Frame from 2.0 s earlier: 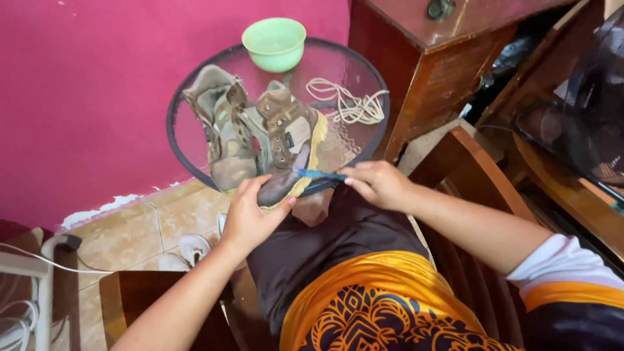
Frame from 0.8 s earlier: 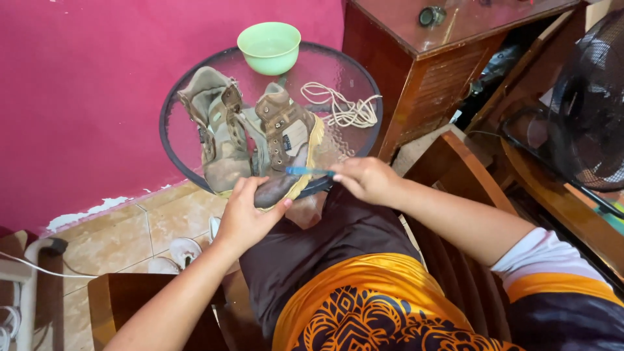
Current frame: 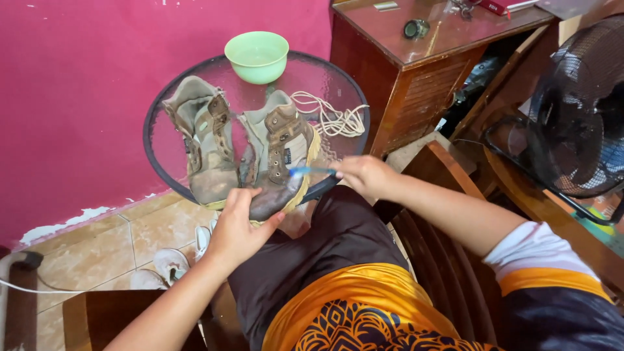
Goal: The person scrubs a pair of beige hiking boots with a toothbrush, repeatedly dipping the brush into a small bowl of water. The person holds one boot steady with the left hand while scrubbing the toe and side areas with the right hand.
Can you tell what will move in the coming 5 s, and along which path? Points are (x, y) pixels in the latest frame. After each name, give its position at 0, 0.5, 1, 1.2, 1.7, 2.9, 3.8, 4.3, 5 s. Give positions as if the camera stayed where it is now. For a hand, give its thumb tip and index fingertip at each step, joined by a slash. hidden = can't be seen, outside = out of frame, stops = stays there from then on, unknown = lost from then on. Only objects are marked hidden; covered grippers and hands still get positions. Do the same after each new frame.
blue toothbrush: (317, 171) (323, 161) (306, 188) (324, 152) (305, 188) (313, 171) (315, 165) (300, 199) (310, 170)
left hand: (282, 217)/(261, 191) (280, 214)/(260, 192) (274, 214)/(256, 191) (274, 212)/(256, 190) (277, 213)/(258, 190) (276, 211)/(257, 190) (276, 211)/(257, 189) (275, 209)/(255, 188) (272, 205)/(254, 188)
right hand: (338, 175)/(327, 169) (340, 172)/(329, 163) (331, 189)/(323, 182) (341, 168)/(332, 159) (332, 188)/(323, 181) (335, 177)/(326, 170) (337, 179)/(325, 171) (326, 197)/(315, 188) (336, 177)/(326, 173)

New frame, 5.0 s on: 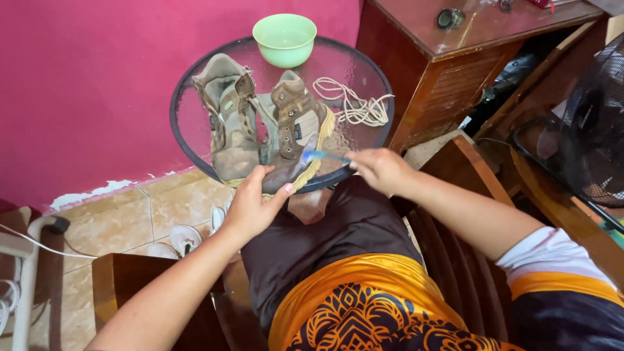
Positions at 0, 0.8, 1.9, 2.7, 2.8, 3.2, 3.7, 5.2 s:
blue toothbrush: (330, 156) (337, 145) (324, 167) (315, 183) (324, 172) (328, 153) (336, 146) (328, 167)
right hand: (355, 165)/(345, 160) (357, 160)/(350, 152) (347, 177)/(339, 168) (345, 186)/(337, 178) (349, 174)/(342, 168) (353, 167)/(344, 158) (356, 162)/(347, 151) (352, 170)/(344, 161)

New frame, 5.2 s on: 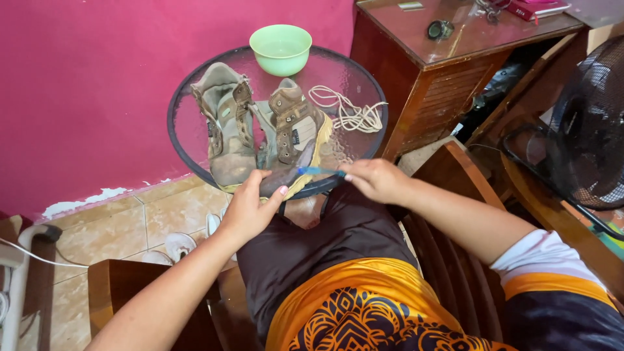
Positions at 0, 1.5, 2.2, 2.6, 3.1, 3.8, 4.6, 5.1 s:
blue toothbrush: (325, 172) (330, 157) (324, 166) (325, 164) (322, 167) (325, 161) (333, 147) (315, 161)
right hand: (348, 174)/(340, 165) (352, 166)/(341, 156) (346, 175)/(336, 166) (347, 174)/(337, 165) (346, 175)/(335, 165) (344, 176)/(334, 166) (353, 156)/(343, 147) (338, 156)/(332, 149)

